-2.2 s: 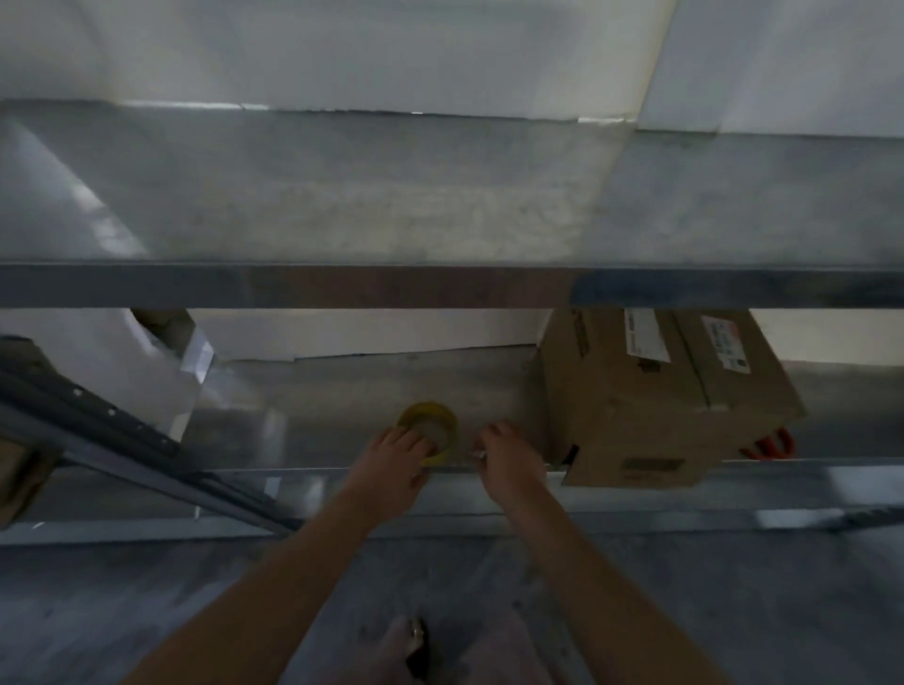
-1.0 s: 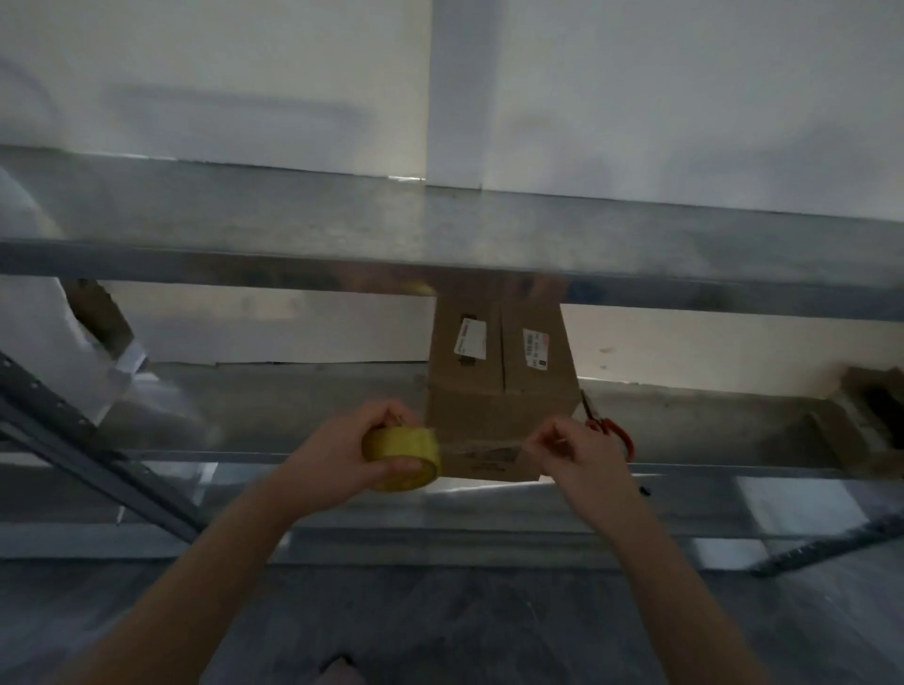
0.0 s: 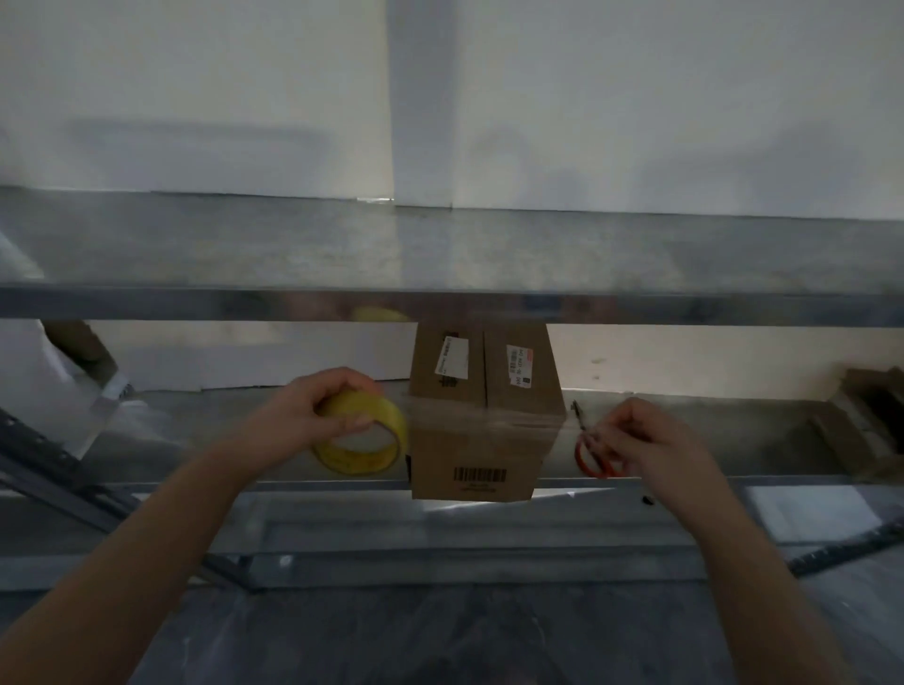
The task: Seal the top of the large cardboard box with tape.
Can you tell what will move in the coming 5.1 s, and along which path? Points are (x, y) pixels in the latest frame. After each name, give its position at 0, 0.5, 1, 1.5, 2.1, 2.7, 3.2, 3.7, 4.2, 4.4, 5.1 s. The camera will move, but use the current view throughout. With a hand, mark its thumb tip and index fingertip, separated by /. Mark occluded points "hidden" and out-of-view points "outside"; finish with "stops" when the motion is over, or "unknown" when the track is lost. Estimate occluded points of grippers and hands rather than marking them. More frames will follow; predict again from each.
yellow roll of clear tape: (359, 432) (343, 421) (357, 420) (374, 425) (344, 416) (348, 421) (343, 418) (343, 415) (334, 414) stops
red-handled scissors: (590, 445) (590, 445) (590, 445) (590, 445) (590, 445) (595, 438) (599, 442) (501, 556) (372, 513) (373, 505) (384, 502)
left hand: (378, 419)/(383, 394) (362, 416)/(373, 390) (374, 420)/(383, 396) (393, 424)/(404, 391) (365, 427)/(372, 391) (366, 424)/(374, 390) (362, 419)/(371, 391) (368, 414)/(378, 392) stops
right hand: (596, 428)/(596, 436) (596, 412)/(598, 416) (584, 420)/(580, 419) (569, 429)/(575, 415) (555, 417)/(553, 395) (590, 462)/(597, 436) (607, 452)/(616, 463) (485, 570)/(511, 554) (361, 507)/(371, 507) (365, 494)/(368, 502) (380, 490)/(381, 505)

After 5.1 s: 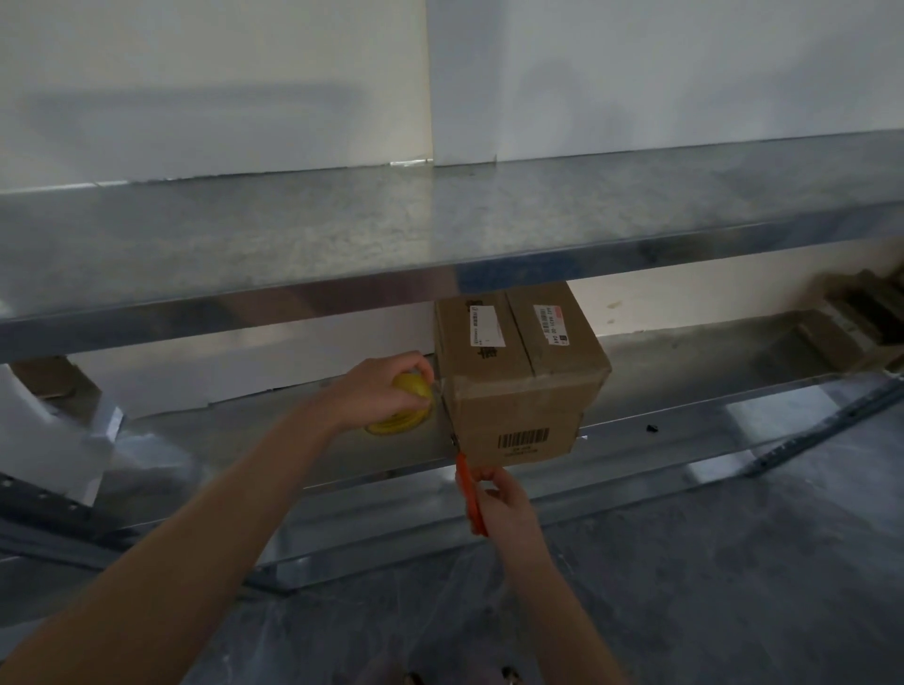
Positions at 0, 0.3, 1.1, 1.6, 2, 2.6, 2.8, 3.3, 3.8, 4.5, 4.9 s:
yellow roll of clear tape: (401, 403) (398, 398) (411, 416) (405, 410) (395, 413) (355, 392) (343, 403) (344, 428) (320, 459) (286, 432) (307, 450)
red-handled scissors: (466, 480) (498, 495) (606, 382) (622, 395) stops
left hand: (432, 396)/(440, 377) (428, 393)/(435, 373) (434, 409)/(439, 383) (432, 403)/(439, 377) (424, 404)/(433, 383) (372, 403)/(378, 389) (367, 407)/(374, 386) (368, 441)/(372, 415) (330, 467)/(347, 436) (311, 461)/(311, 417) (329, 476)/(329, 434)
right hand: (461, 470)/(463, 484) (487, 507)/(503, 479) (604, 391)/(621, 390) (614, 418)/(624, 379) (497, 454)/(503, 402) (453, 421)/(447, 374) (451, 424)/(446, 377) (386, 449)/(390, 430) (347, 449)/(343, 452) (354, 440)/(354, 446) (381, 447)/(377, 448)

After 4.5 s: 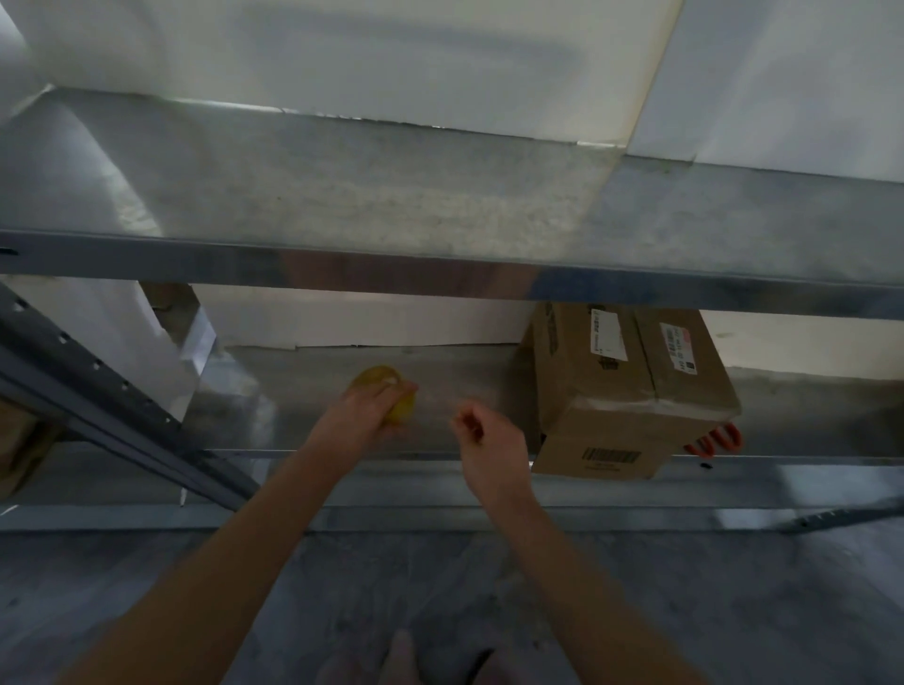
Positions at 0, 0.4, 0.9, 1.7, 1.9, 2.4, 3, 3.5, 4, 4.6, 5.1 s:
yellow roll of clear tape: (383, 395) (389, 416) (381, 417) stops
large cardboard box with labels: (626, 391) (626, 391) (626, 391) (626, 391) (626, 391) (626, 391) (626, 391) (626, 391) (631, 395) (630, 405) (691, 434)
left hand: (405, 431)/(411, 387) (408, 446)/(413, 404) (429, 428)/(420, 376) (640, 443)/(600, 384) (622, 418)/(592, 375) (632, 411)/(595, 376) (572, 413)/(595, 378) (596, 399)/(606, 364) (623, 399)/(602, 342) (637, 421)/(583, 401) (669, 408)/(622, 364)
right hand: (456, 421)/(455, 427) (463, 429)/(458, 429) (446, 439)/(461, 405) (720, 448)/(721, 402) (727, 426)/(720, 398) (695, 413)/(725, 395) (738, 414)/(742, 378) (714, 409)/(729, 382) (724, 409)/(723, 361) (730, 454)/(733, 408) (847, 445)/(817, 402)

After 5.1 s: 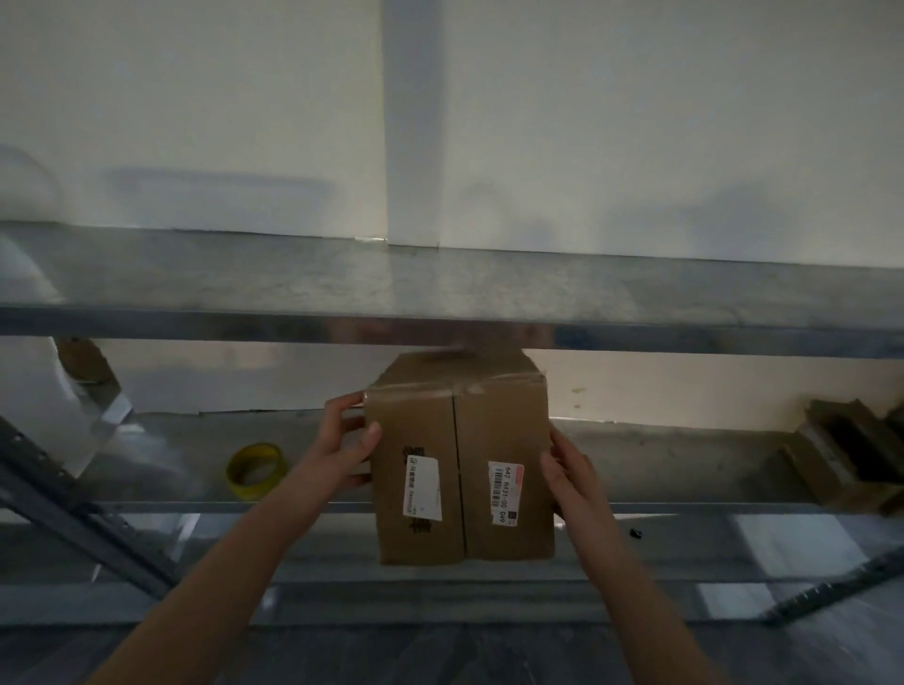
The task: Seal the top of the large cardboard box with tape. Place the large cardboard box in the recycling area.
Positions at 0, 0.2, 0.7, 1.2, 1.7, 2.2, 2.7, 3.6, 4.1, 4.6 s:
large cardboard box with labels: (460, 458) (459, 457) (457, 448) (445, 448) (440, 472) (435, 470) (435, 467) (603, 474) (828, 480) (788, 455)
left hand: (379, 420)/(370, 392) (379, 418)/(371, 398) (381, 447)/(364, 411) (374, 519)/(347, 434) (380, 538)/(356, 474) (380, 524)/(368, 462) (366, 564)/(357, 479) (504, 558)/(488, 464) (808, 578)/(734, 487) (757, 519)/(745, 467)
right hand: (542, 450)/(542, 421) (563, 450)/(539, 439) (552, 455)/(538, 442) (541, 481)/(535, 457) (459, 555)/(509, 470) (459, 558)/(502, 469) (448, 570)/(499, 492) (652, 583)/(687, 504) (891, 576)/outside (839, 527)/(870, 491)

